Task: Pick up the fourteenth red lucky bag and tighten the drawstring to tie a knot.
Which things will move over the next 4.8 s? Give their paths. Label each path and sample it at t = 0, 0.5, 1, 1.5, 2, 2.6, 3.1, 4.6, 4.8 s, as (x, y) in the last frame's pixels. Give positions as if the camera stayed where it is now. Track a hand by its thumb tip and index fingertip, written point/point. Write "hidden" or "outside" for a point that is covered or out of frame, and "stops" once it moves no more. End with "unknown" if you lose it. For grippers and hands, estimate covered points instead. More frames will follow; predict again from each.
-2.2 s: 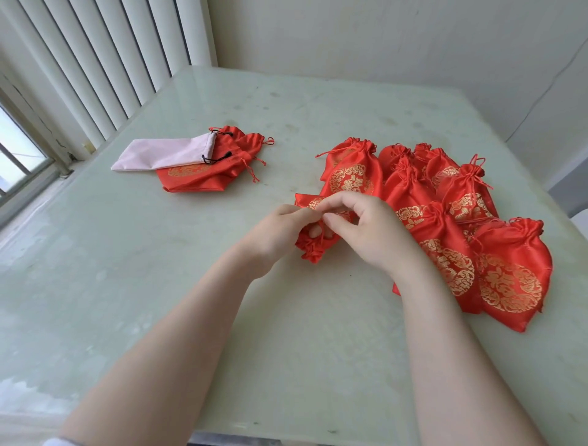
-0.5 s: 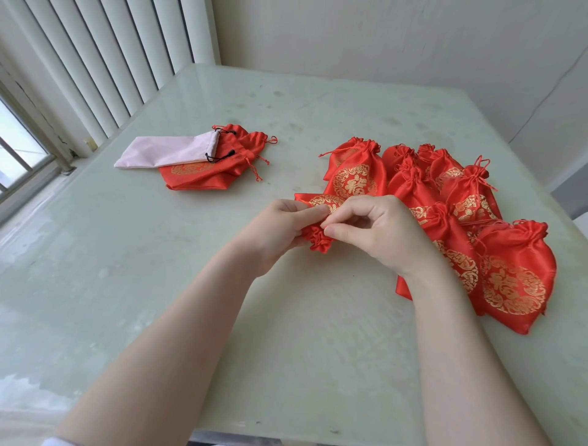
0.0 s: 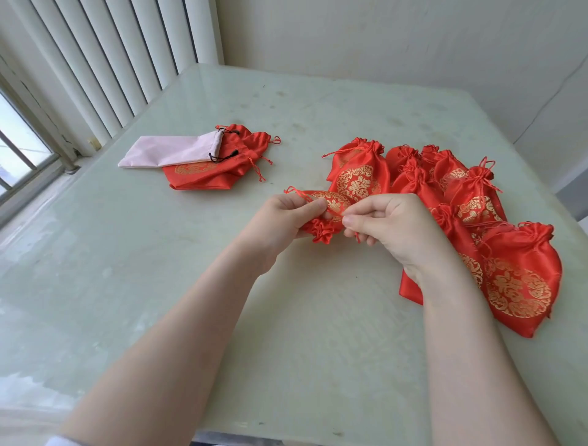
red satin drawstring bag with gold emblem: (326, 208) (330, 207) (329, 208) (329, 212) (329, 221) (334, 214) (340, 210) (329, 209) (330, 210)
left hand: (324, 203)/(330, 218) (327, 207)/(335, 213) (327, 213)/(329, 216) (324, 199)/(321, 202) (332, 209)/(331, 211) (331, 200)/(328, 212) (325, 188)/(337, 204) (341, 220)/(336, 249) (339, 221)/(336, 249)
right hand: (339, 220)/(340, 216) (342, 198)/(342, 213) (338, 214)/(339, 221) (330, 204)/(330, 205) (337, 220)/(335, 217) (378, 175)/(368, 188) (372, 174)/(369, 187) (339, 223)/(334, 224) (334, 230)/(326, 227)

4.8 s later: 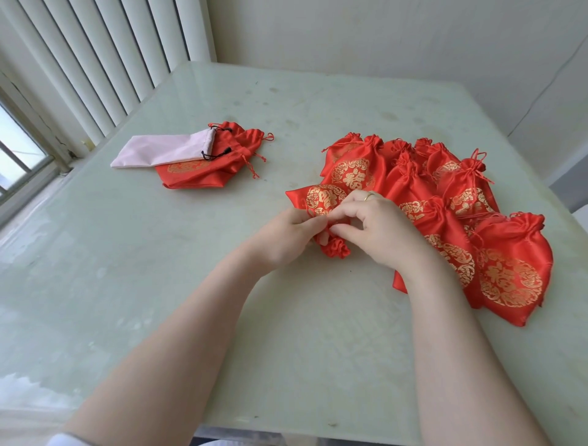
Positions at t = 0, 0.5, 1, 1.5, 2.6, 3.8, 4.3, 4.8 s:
red satin drawstring bag with gold emblem: (322, 205) (323, 196) (323, 194) (324, 200) (320, 202) (332, 190) (382, 201) (399, 203)
left hand: (331, 216)/(330, 244) (329, 213)/(340, 229) (328, 212)/(333, 218) (328, 229)/(323, 234) (315, 204)/(322, 201) (316, 185)/(318, 195) (352, 219)/(343, 213) (362, 214)/(351, 171)
right hand: (328, 226)/(320, 223) (336, 217)/(335, 226) (339, 209)/(338, 217) (333, 230)/(332, 232) (326, 211)/(321, 202) (350, 190)/(344, 189) (384, 163)/(381, 164) (398, 186)/(379, 174)

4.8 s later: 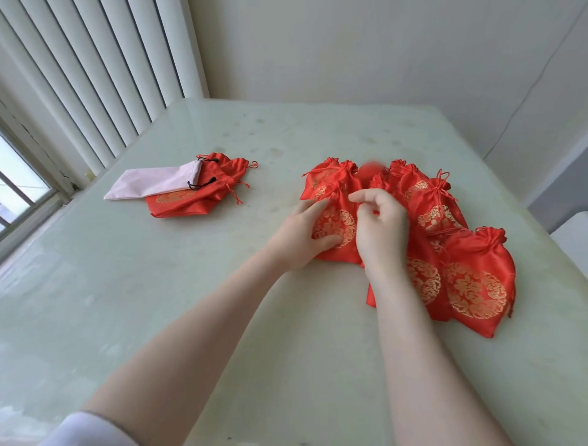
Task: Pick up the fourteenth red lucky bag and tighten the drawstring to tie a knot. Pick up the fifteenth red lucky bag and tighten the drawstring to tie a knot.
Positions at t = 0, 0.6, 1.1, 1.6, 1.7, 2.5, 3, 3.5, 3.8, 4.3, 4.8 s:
red satin drawstring bag with gold emblem: (337, 227) (316, 208) stops
red satin drawstring bag with gold emblem: (186, 197) (186, 197) (182, 195) (304, 210) (308, 216) (285, 250) (281, 173) (295, 212) (280, 216) (284, 238) (281, 240)
left hand: (338, 234)/(326, 194) (272, 209)/(268, 193) (213, 199)/(204, 185) (280, 198)/(287, 190) (291, 190)/(289, 186) (266, 188)/(273, 217) (261, 182)/(275, 199) (247, 202)/(257, 214) (235, 195)/(242, 216) (276, 213)/(286, 223) (284, 208)/(282, 191)
right hand: (368, 207)/(349, 197) (322, 224)/(307, 223) (311, 230)/(298, 233) (328, 191)/(316, 194) (332, 191)/(318, 192) (347, 191)/(328, 198) (352, 180)/(341, 190) (357, 208)/(344, 221) (358, 187)/(343, 197) (278, 239)/(282, 244) (287, 217)/(291, 236)

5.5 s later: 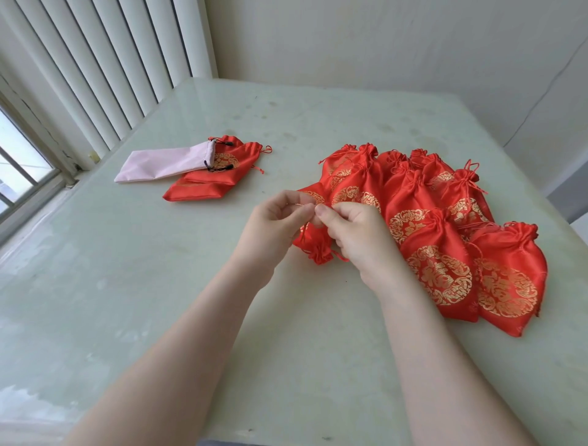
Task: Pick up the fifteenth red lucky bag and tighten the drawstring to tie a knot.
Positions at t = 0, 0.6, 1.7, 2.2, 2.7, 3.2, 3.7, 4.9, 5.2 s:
red satin drawstring bag with gold emblem: (313, 230) (302, 213) (303, 201) (300, 198) (308, 190) (293, 193) (286, 209) (310, 236) (307, 235)
left hand: (312, 205)/(315, 205) (319, 229)/(316, 245) (319, 218)/(319, 241) (318, 218)/(325, 233) (314, 217)/(319, 224) (307, 213)/(305, 220) (302, 211)/(295, 211) (320, 217)/(320, 219) (312, 214)/(316, 215)
right hand: (316, 205)/(315, 226) (365, 173)/(340, 207) (326, 216)/(322, 225) (316, 235)/(311, 246) (318, 229)/(311, 220) (315, 216)/(307, 210) (310, 229)/(304, 228) (335, 218)/(332, 227) (332, 201)/(356, 220)

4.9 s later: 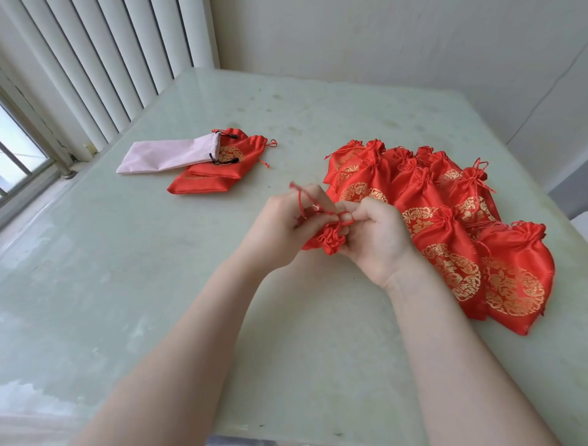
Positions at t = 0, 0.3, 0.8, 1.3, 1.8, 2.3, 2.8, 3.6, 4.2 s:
red satin drawstring bag with gold emblem: (320, 232) (317, 231) (317, 226) (311, 227) (312, 207) (308, 201) (308, 211) (313, 217) (316, 212)
left hand: (331, 213)/(332, 215) (322, 210)/(327, 211) (307, 185)/(316, 200) (301, 166)/(308, 170) (320, 204)/(323, 218) (304, 192)/(312, 201) (338, 215)/(333, 223) (325, 224)/(322, 245) (321, 211)/(318, 233)
right hand: (345, 214)/(343, 223) (342, 197)/(368, 216) (375, 178)/(378, 193) (305, 220)/(314, 238) (334, 194)/(316, 200) (313, 226)/(300, 224) (342, 192)/(326, 205) (330, 201)/(318, 189) (326, 225)/(315, 212)

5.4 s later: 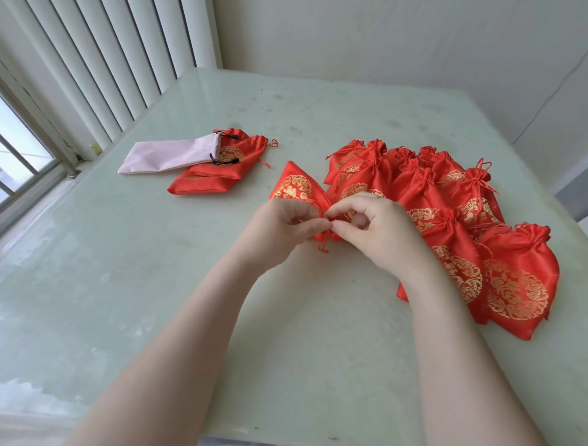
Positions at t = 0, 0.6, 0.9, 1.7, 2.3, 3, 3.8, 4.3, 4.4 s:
red satin drawstring bag with gold emblem: (298, 193) (314, 208) (317, 205) (317, 223) (318, 204) (316, 210) (356, 233) (346, 248) (346, 248)
left hand: (328, 224)/(323, 234) (319, 219)/(318, 228) (317, 224)/(309, 230) (322, 203)/(321, 203) (305, 196)/(303, 203) (307, 183)/(312, 197) (370, 259)/(348, 228) (302, 207)/(304, 191) (262, 195)/(269, 183)
right hand: (330, 222)/(322, 217) (321, 228)/(321, 230) (323, 222)/(324, 226) (328, 208)/(326, 210) (348, 199)/(342, 204) (345, 197)/(342, 206) (364, 233)/(346, 225) (343, 195)/(326, 195) (321, 191)/(304, 193)

